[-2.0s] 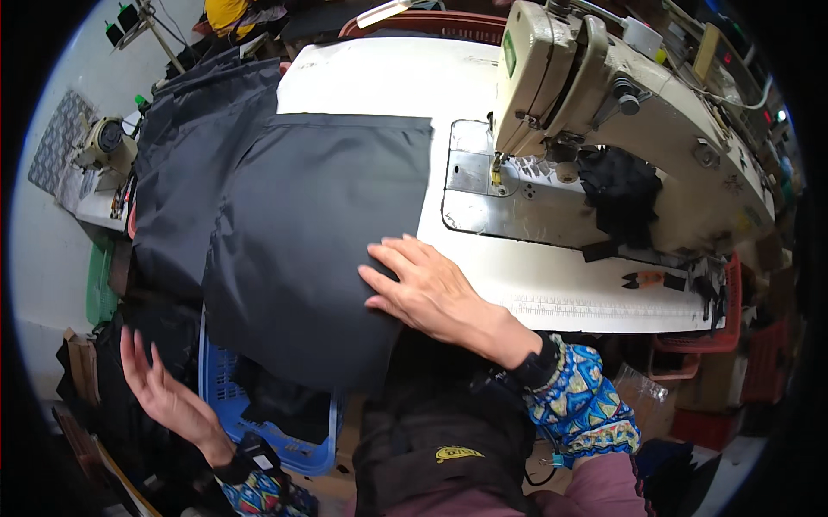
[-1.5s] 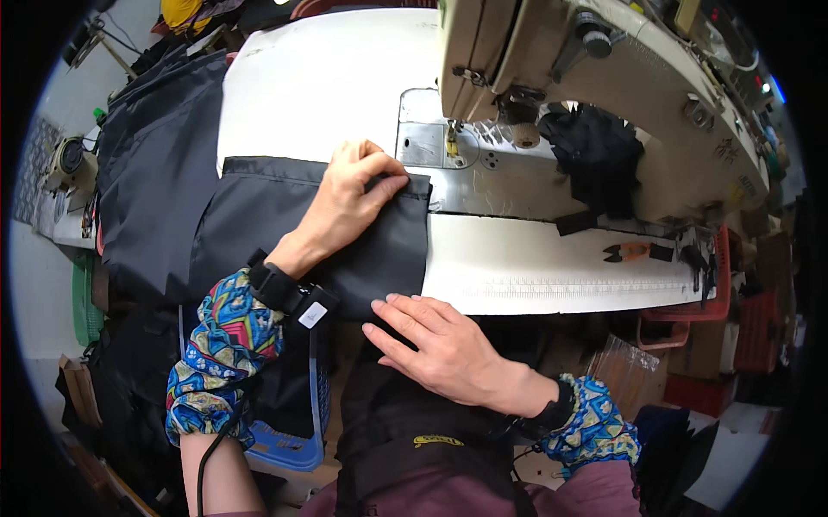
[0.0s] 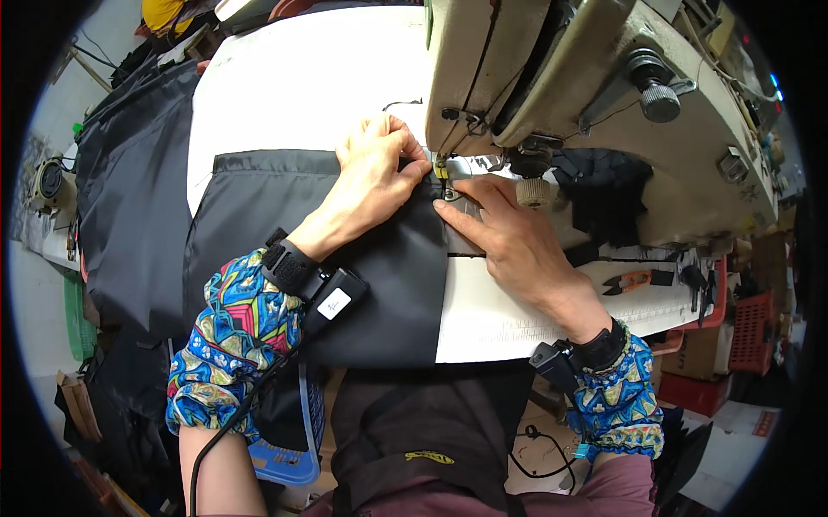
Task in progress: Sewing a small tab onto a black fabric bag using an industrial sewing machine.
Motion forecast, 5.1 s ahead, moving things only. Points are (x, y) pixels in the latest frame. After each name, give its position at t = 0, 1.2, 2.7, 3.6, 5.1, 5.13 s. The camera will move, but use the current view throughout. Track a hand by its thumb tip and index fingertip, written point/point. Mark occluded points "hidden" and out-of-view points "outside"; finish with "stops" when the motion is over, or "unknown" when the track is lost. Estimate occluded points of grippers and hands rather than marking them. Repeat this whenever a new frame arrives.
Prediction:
black fabric bag: (343, 258) (310, 249) (316, 308) (318, 207) (328, 173) (328, 173)
small black fabric tab: (582, 253) (582, 253) (582, 253) (582, 253) (451, 376) (450, 375)
left hand: (422, 168)/(418, 162) (419, 259)/(438, 221) (434, 286)/(440, 249) (417, 335)/(429, 286) (433, 386)/(441, 375) (433, 387)/(441, 375)
right hand: (487, 234)/(445, 206) (546, 362)/(532, 341) (426, 447)/(417, 438) (451, 340)/(438, 320) (459, 388)/(463, 378) (460, 387)/(463, 377)

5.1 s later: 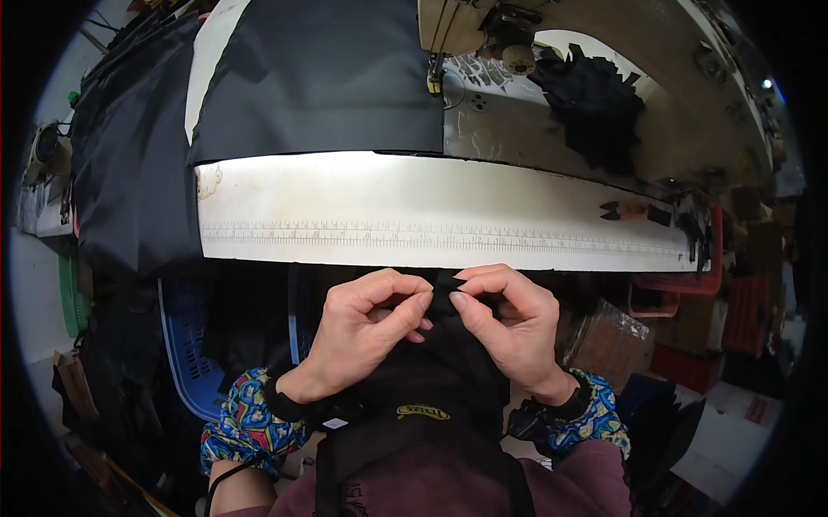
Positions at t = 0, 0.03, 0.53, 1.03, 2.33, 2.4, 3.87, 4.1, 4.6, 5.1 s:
black fabric bag: (323, 80) (323, 80) (315, 59) (320, 54) (319, 28) (320, 24) hidden hidden hidden hidden
black fabric bag panel: hidden hidden hidden hidden hidden hidden (240, 179) (289, 199) (298, 184) (313, 183)
black fabric bag panel: hidden hidden hidden hidden hidden hidden hidden hidden (131, 104) (179, 208)
small black fabric tab: (444, 287) (444, 286) (398, 234) (430, 144) hidden hidden hidden hidden hidden hidden
left hand: (425, 302)/(434, 292) (425, 303)/(434, 292) (381, 250)/(384, 243) (393, 180)/(410, 163) (408, 106)/(424, 91) (407, 99)/(423, 85) (346, 253)/(337, 217) (207, 145)/(204, 144) (108, 103)/(115, 99) (130, 265)/(119, 250)
right hand: (454, 304)/(457, 293) (454, 303)/(457, 292) (451, 176)/(446, 151) (446, 126)/(446, 116) (684, 217)/(691, 191) (677, 223)/(684, 197) (407, 269)/(387, 218) (421, 255)/(380, 225) (434, 256)/(399, 233) (413, 260)/(384, 233)

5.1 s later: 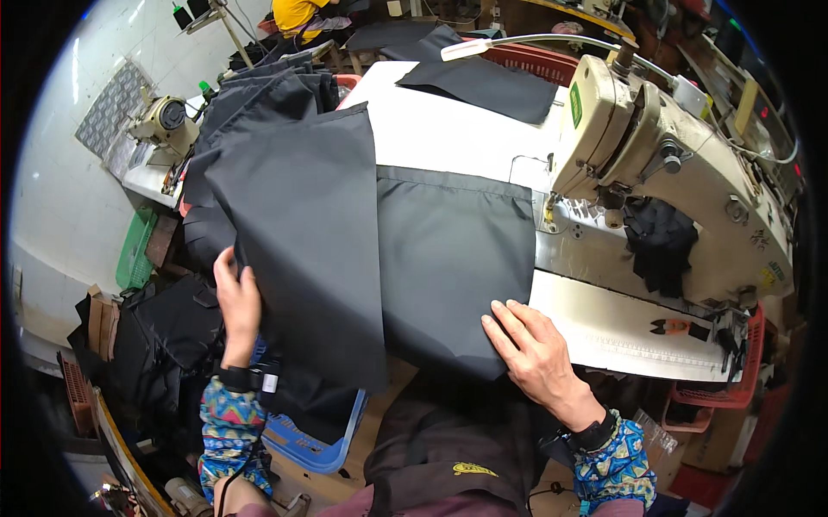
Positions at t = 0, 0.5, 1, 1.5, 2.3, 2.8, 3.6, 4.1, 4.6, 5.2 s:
black fabric bag panel: (446, 265) (502, 274) (518, 279) (521, 302) hidden hidden hidden hidden hidden hidden
black fabric bag panel: (310, 239) (382, 265) (427, 268) (449, 281) (451, 270) (463, 250) (454, 243) (461, 277) (455, 316) (455, 279)
left hand: (246, 264)/(239, 246) (439, 251)/(444, 225) (487, 242)/(487, 235) (518, 253)/(519, 244) (526, 241)/(524, 232) (532, 204)/(531, 196) (526, 262)/(550, 246) (445, 444)/(478, 402) (428, 451)/(451, 446) (507, 335)/(526, 309)
right hand: (505, 344)/(491, 318) (501, 359)/(484, 331) (498, 363)/(487, 331) (495, 393)/(490, 373) (552, 300)/(540, 277) (578, 269)/(560, 241) (704, 345)/(708, 324) (472, 412)/(466, 415) (481, 433)/(482, 424) (473, 446)/(470, 431)

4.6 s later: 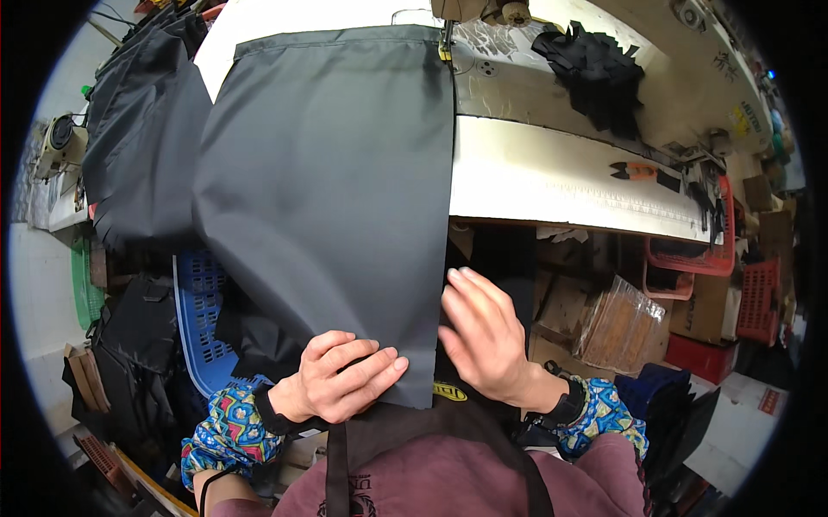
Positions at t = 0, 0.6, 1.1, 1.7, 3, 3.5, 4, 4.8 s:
black fabric bag panel: (336, 194) (321, 148) (321, 96) (343, 57) (338, 40) (338, 40) (333, 27) (342, 28)
small black fabric tab: hidden hidden hidden hidden (436, 248) (458, 226) (409, 156) hidden
left hand: (381, 371)/(401, 360) (427, 206)/(440, 169) (433, 146)/(441, 111) (398, 180)/(423, 152) (420, 238)/(431, 233) (436, 238)/(442, 228) (386, 167)/(390, 158) (394, 99)/(407, 61)
right hand: (432, 334)/(430, 323) (430, 352)/(419, 335) (448, 273)/(435, 253) (467, 191)/(453, 166) (454, 280)/(446, 266) (466, 231)/(474, 224) (465, 108)/(464, 103) (486, 126)/(453, 100)

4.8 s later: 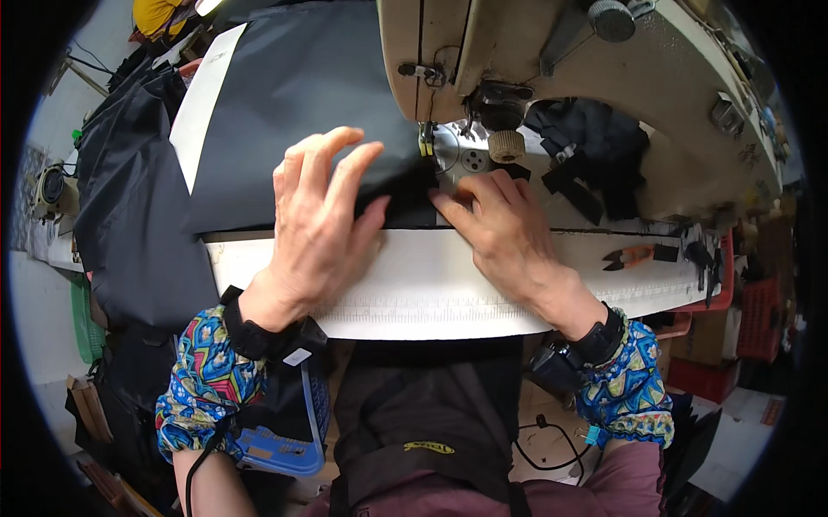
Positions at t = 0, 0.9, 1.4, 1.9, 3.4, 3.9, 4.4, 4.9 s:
black fabric bag panel: hidden hidden hidden hidden (287, 260) (283, 260) (325, 237) (306, 224)
black fabric bag panel: (310, 123) (301, 84) (283, 99) (213, 150) hidden hidden hidden hidden
left hand: (374, 201)/(384, 162) (393, 162)/(411, 143) (399, 152)/(412, 126) (184, 201)/(184, 185) (386, 209)/(387, 198) (391, 208)/(382, 196) (413, 143)/(407, 141) (415, 234)/(437, 198)
right hand: (474, 220)/(439, 195) (685, 254)/(692, 226) (689, 260)/(693, 231) (350, 370)/(320, 347) (432, 299)/(407, 266) (437, 277)/(417, 245) (481, 208)/(439, 180) (675, 246)/(677, 217)

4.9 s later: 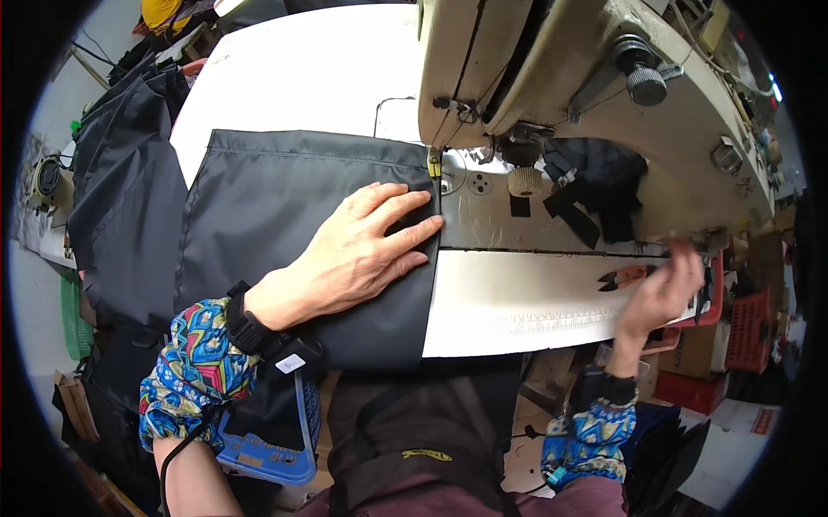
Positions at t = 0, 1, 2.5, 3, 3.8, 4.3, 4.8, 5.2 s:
black fabric bag panel: (310, 239) (315, 267) (312, 227) (316, 181) (318, 151) (318, 151) (318, 151) (314, 135)
small black fabric tab: (520, 204) (520, 204) (520, 204) (520, 204) (433, 336) (421, 380) (430, 375) (402, 324)
left hand: (416, 252)/(439, 218) (397, 444)/(405, 396) (423, 268)/(424, 231) (382, 310)/(409, 280) (399, 357)/(397, 350) (411, 366)/(419, 365) (419, 372)/(427, 367) (390, 319)/(392, 318)
right hand: (665, 265)/(668, 238) (397, 402)/(394, 402) (434, 390)/(423, 376) (449, 312)/(432, 291) (445, 364)/(438, 344) (441, 389)/(440, 380) (444, 365)/(448, 355) (449, 241)/(445, 221)

